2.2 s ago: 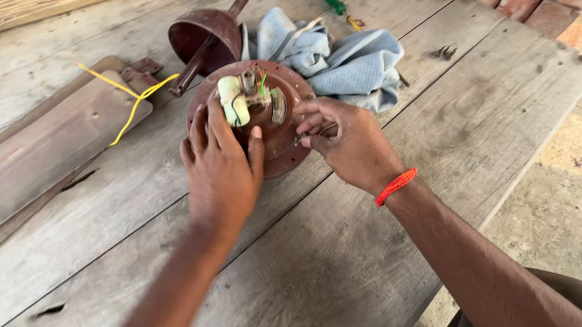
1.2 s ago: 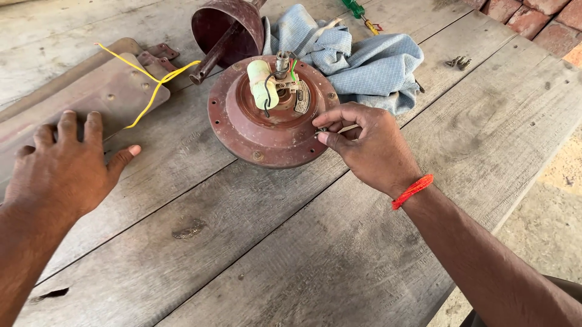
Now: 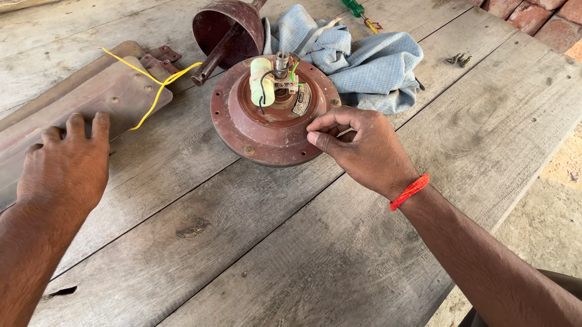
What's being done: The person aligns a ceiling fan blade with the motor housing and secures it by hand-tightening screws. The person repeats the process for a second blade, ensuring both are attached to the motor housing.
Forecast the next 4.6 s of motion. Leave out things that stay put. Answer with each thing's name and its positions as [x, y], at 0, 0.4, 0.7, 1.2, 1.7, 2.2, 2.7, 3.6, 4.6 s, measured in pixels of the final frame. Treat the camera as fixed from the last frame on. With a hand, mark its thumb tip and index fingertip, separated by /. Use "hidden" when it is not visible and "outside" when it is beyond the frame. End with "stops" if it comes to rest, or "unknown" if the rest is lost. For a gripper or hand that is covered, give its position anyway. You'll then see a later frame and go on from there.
brown ceiling fan blade: [56, 116] [54, 115] [39, 131] [40, 199] [37, 190] [38, 189] [35, 194] [34, 301] outside
small metal screw: [309, 132] [310, 132] [310, 133] [310, 135] [312, 135] [308, 135] [306, 138] [308, 145] [307, 139]
left hand: [103, 153]/[95, 115] [96, 159]/[98, 117] [86, 158]/[106, 110] [121, 203]/[139, 154] [147, 213]/[135, 149] [183, 191]/[153, 121] [178, 202]/[154, 134] [199, 277]/[164, 191] [246, 279]/[213, 198]

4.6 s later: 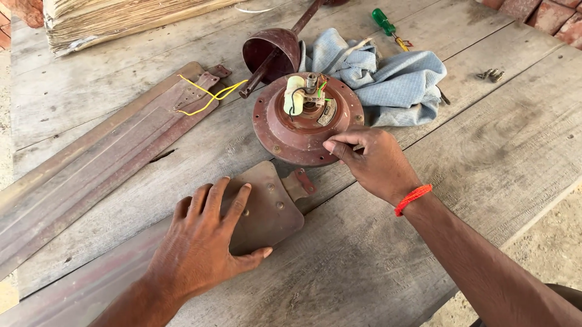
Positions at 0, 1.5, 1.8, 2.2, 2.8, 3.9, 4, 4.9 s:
brown ceiling fan blade: [123, 272] [125, 262] [126, 259] [122, 261] [130, 262] [145, 267] stops
left hand: [270, 254]/[247, 187] [267, 233]/[235, 171] [263, 230]/[232, 170] [261, 230]/[231, 168] [264, 228]/[230, 170] [273, 232]/[236, 175] stops

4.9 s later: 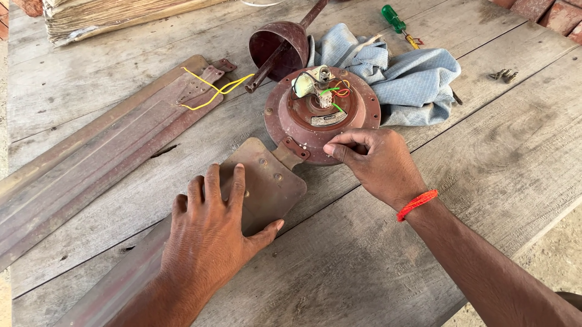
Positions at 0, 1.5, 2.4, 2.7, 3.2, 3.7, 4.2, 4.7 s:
brown ceiling fan blade: [145, 265] [151, 269] [135, 265] [87, 318] [127, 307] [133, 300] stops
small metal screw: [326, 144] [323, 147] [306, 154] stops
left hand: [278, 230]/[241, 169] [282, 232]/[241, 171] [289, 236]/[268, 158] [281, 242]/[275, 152] [284, 241]/[281, 153] stops
right hand: [331, 152]/[333, 152] [325, 153]/[330, 152] [309, 158]/[306, 150] [306, 157]/[301, 149] [311, 156]/[305, 151] stops

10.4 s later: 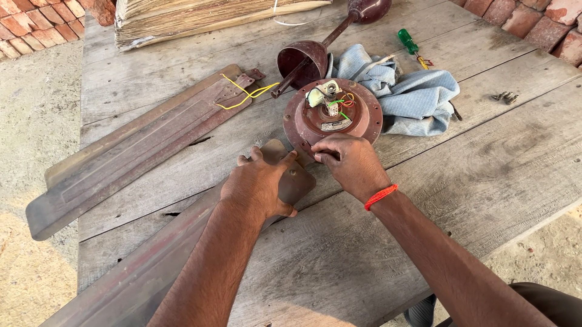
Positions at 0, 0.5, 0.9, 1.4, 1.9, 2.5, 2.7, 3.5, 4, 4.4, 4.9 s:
brown ceiling fan blade: [168, 253] [169, 251] [169, 252] [170, 250] [171, 250] [172, 248] [173, 249] [181, 244] stops

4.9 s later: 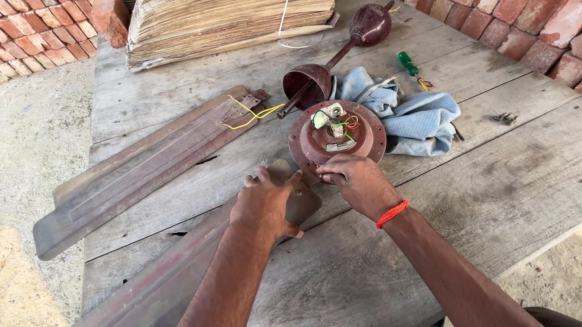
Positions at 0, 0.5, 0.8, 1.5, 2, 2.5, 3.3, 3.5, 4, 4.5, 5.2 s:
brown ceiling fan blade: [184, 266] [183, 266] [183, 265] [188, 265] [197, 265] stops

